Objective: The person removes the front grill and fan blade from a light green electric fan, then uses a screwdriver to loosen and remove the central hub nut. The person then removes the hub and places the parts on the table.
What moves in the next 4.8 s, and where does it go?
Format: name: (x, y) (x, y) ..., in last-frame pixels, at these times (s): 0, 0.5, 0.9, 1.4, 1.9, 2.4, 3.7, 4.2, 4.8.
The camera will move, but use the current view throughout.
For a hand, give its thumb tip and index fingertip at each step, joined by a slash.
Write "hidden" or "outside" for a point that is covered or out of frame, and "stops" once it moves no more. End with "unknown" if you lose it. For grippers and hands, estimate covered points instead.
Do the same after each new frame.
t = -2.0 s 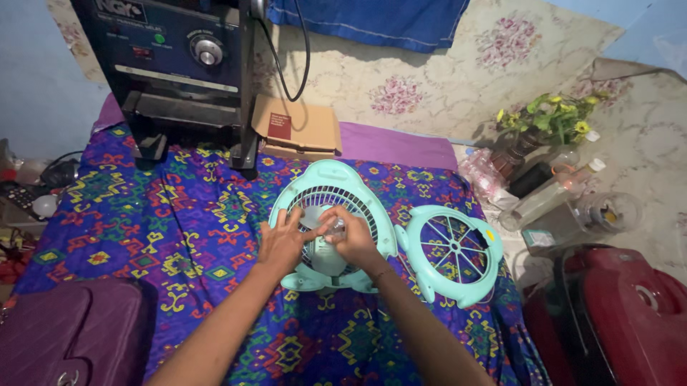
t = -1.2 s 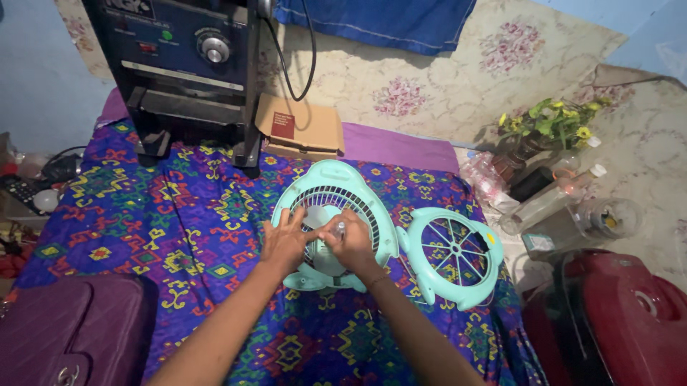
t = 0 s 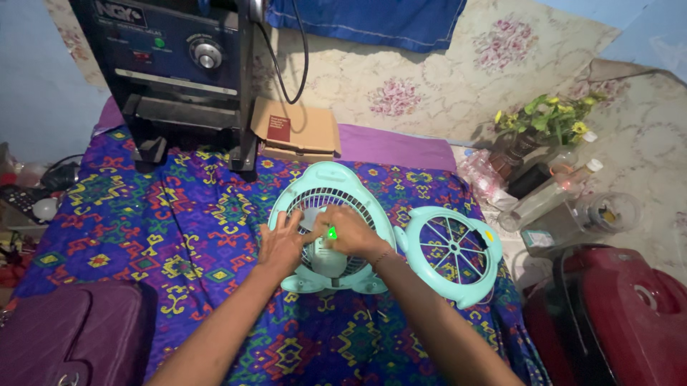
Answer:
clear-handled screwdriver: (331, 232) (328, 228) hidden hidden hidden (355, 202) (379, 215) (382, 212) (393, 200)
translucent three-blade fan propeller: (325, 237) (325, 237) (325, 237) (325, 237) (325, 237) (325, 237) (331, 228) (332, 228) (338, 210)
left hand: (294, 246)/(321, 233) (296, 246)/(321, 231) (297, 245)/(322, 233) (295, 245)/(322, 231) (297, 245)/(322, 230) (292, 251)/(323, 231) (303, 240)/(290, 203) (304, 235)/(295, 203) (306, 219)/(294, 178)
right hand: (325, 243)/(319, 231) (314, 244)/(319, 220) (323, 230)/(318, 221) (314, 241)/(314, 216) (318, 242)/(321, 218) (345, 202)/(354, 193) (368, 221)/(369, 216) (370, 217)/(372, 218) (377, 201)/(377, 200)

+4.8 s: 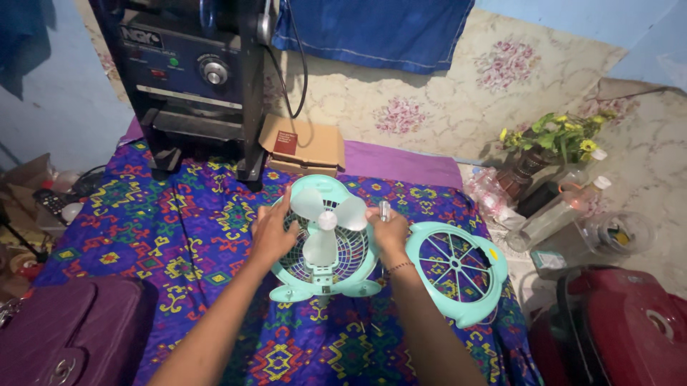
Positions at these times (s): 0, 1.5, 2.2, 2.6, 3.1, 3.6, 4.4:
clear-handled screwdriver: (384, 212) (446, 222) (485, 298) (462, 311) (469, 306) (420, 231) (353, 258)
translucent three-blade fan propeller: (327, 220) (385, 206) (440, 268) (423, 293) (415, 294) stops
left hand: (296, 227)/(286, 187) (342, 193)/(339, 171) (412, 290)/(418, 264) (400, 308)/(407, 295) (378, 260)/(383, 232) (320, 268)/(327, 238) (323, 273)/(323, 245)
right hand: (368, 213)/(369, 213) (426, 215)/(427, 212) (471, 288)/(470, 289) (447, 307)/(449, 306) (456, 297)/(459, 302) (409, 221)/(406, 221) (342, 258)/(350, 261)

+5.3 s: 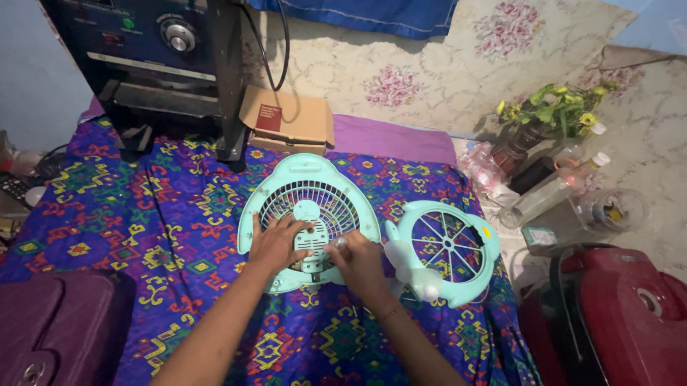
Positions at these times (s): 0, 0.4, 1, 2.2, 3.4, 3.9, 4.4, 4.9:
clear-handled screwdriver: (337, 246) (321, 262) hidden (338, 248) (328, 251) (333, 248) (336, 247) hidden
right hand: (326, 247)/(337, 246) (314, 271)/(312, 272) (327, 261)/(322, 260) (321, 255)/(328, 246) (314, 257)/(322, 248) (323, 255)/(321, 250) (322, 246)/(330, 247) (325, 246)/(325, 237)

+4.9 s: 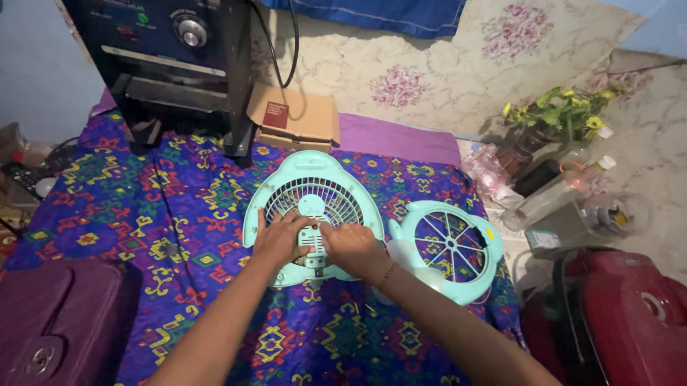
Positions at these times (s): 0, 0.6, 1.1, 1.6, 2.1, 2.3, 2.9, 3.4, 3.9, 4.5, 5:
clear-handled screwdriver: hidden hidden hidden hidden hidden hidden hidden (360, 225) (337, 246) (316, 259) (315, 256)
right hand: (329, 243)/(329, 234) (334, 251)/(319, 243) (329, 259)/(314, 243) (339, 245)/(316, 234) (334, 252)/(310, 242) (320, 253)/(328, 234) (330, 250)/(327, 246) (364, 222)/(371, 216) (329, 250)/(337, 240) (325, 262)/(311, 263) (316, 262)/(299, 239)

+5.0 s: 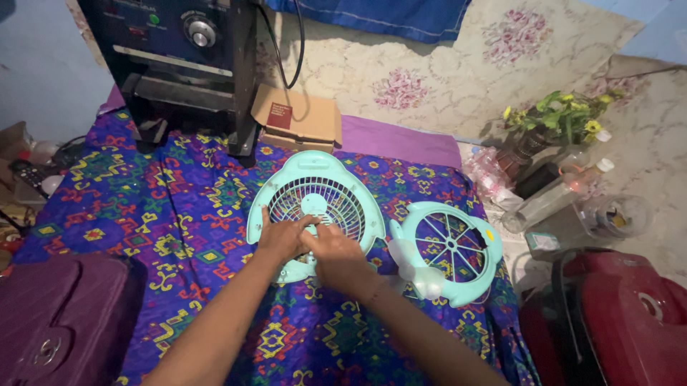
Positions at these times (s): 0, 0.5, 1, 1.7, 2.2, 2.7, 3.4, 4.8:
clear-handled screwdriver: (320, 251) (319, 247) (318, 244) (351, 227) (371, 216) (364, 220) (341, 219) (341, 215)
right hand: (321, 257)/(305, 234) (321, 258)/(305, 242) (312, 269)/(303, 247) (313, 251)/(325, 244) (382, 214)/(381, 212) (376, 211)/(374, 212) (329, 223)/(338, 215) (340, 216)/(326, 214)

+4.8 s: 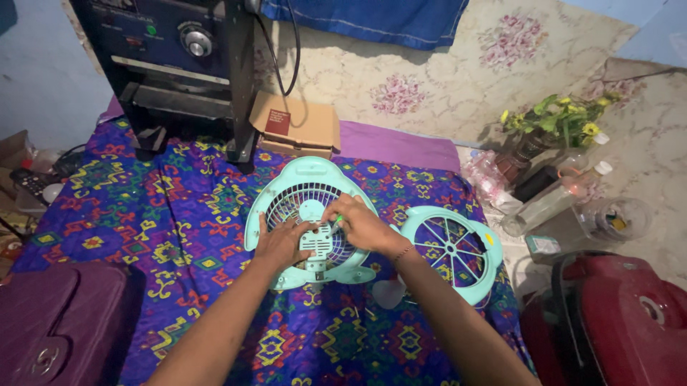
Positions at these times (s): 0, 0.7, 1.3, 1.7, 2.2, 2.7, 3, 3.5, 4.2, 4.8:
clear-handled screwdriver: (337, 220) (335, 221) (333, 212) (331, 215) (329, 218) (331, 217) (334, 212) (360, 211) (325, 207) (316, 216)
right hand: (336, 222)/(323, 220) (335, 221)/(328, 220) (330, 229)/(308, 207) (332, 218)/(329, 201) (341, 223)/(330, 216) (331, 214)/(332, 208) (328, 222)/(336, 206) (368, 203)/(369, 202) (315, 208)/(328, 209) (309, 224)/(311, 219)

